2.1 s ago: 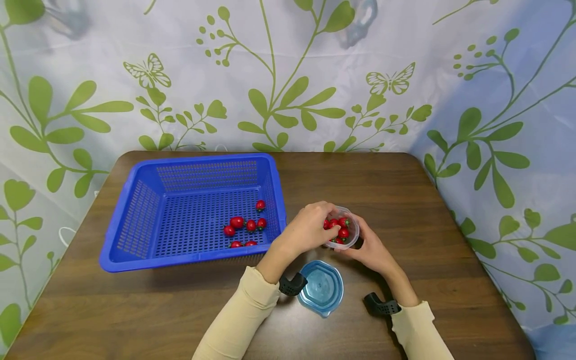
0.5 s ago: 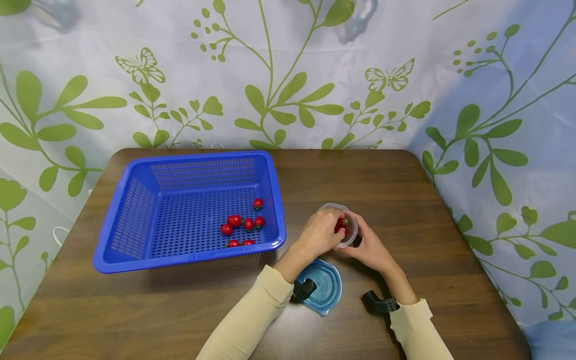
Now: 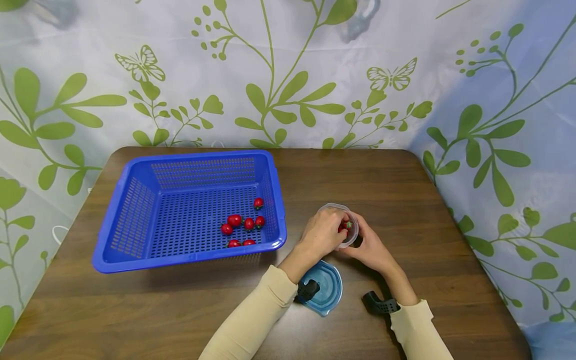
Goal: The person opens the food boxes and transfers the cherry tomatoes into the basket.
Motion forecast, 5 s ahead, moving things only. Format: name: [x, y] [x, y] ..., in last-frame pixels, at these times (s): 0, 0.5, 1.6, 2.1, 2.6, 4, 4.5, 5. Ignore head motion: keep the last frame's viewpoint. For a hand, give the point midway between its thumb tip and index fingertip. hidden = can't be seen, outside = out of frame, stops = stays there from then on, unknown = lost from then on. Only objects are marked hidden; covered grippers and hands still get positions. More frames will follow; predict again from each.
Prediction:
small red cherry tomato with green stem: hidden hidden [346, 221] [345, 218] [339, 214] [293, 190] [280, 187] [266, 184]
left hand: [350, 227] [353, 230] [354, 223] [352, 220] [346, 216] [297, 192] [283, 188] [269, 186]

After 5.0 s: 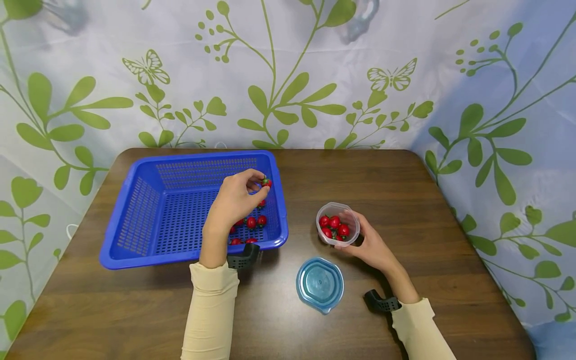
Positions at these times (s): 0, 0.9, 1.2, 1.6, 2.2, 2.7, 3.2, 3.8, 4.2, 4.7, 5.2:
small red cherry tomato with green stem: [266, 183] [252, 211] stops
left hand: [270, 185] [266, 187] [267, 188] [274, 188] [297, 192] [318, 200] [333, 209] [349, 221] [352, 227] [351, 235] [351, 235]

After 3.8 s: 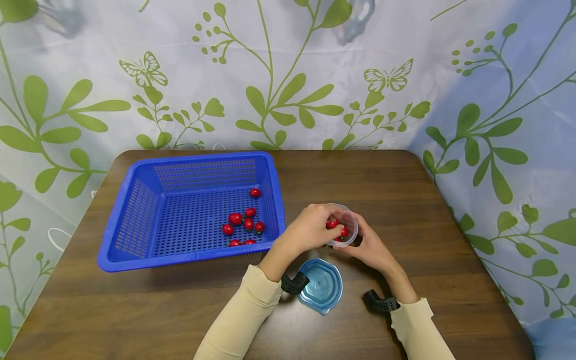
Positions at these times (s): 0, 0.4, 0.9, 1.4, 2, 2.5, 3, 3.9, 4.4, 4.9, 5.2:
large red cherry tomato: [344, 232] [344, 232] [342, 230] [342, 230] [343, 229] [342, 229] [344, 231] [343, 232] [346, 227] [350, 223] [347, 219]
left hand: [347, 221] [350, 227] [350, 235] [350, 235] [349, 233] [349, 234] [349, 235] [350, 233] [353, 231] [357, 225] [355, 221]

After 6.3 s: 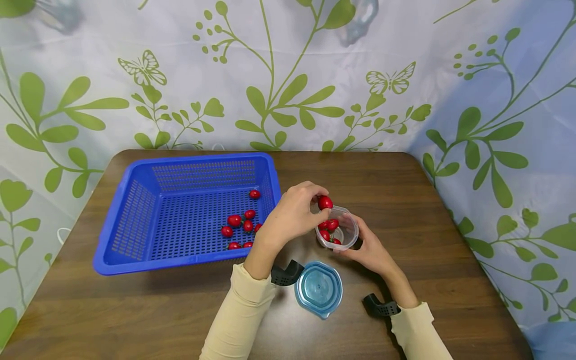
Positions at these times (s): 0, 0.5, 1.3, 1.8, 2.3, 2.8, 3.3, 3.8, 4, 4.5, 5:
large red cherry tomato: [325, 203] [313, 197] [294, 191] [282, 189] [274, 191] [265, 196] [255, 200] stops
left hand: [333, 205] [320, 200] [300, 194] [286, 190] [279, 192] [271, 197] [270, 197] [276, 194] [280, 192] [297, 194] [323, 205]

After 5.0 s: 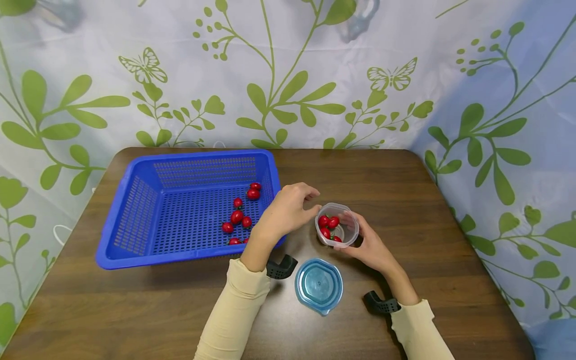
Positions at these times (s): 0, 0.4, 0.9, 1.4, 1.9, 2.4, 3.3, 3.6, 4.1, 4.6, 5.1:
large red cherry tomato: [333, 222] [333, 222] [333, 222] [333, 222] [339, 226] [342, 229] [344, 231] [345, 231] [346, 230] [349, 227] [351, 222]
left hand: [323, 203] [336, 211] [344, 220] [343, 225] [344, 232] [346, 235] [351, 235] [352, 233] [350, 233] [357, 229] [357, 223]

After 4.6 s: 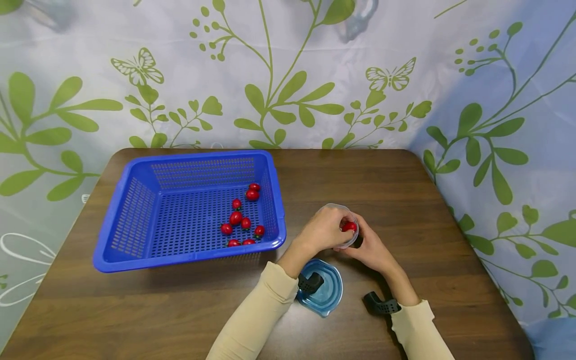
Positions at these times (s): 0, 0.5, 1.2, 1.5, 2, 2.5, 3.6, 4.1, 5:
large red cherry tomato: [349, 227] [351, 222] [340, 211] [331, 205] [316, 198] [293, 194] [264, 190] [259, 198] [261, 223]
left hand: [357, 229] [357, 223] [348, 213] [339, 207] [322, 200] [299, 196] [268, 191] [264, 199] [264, 206]

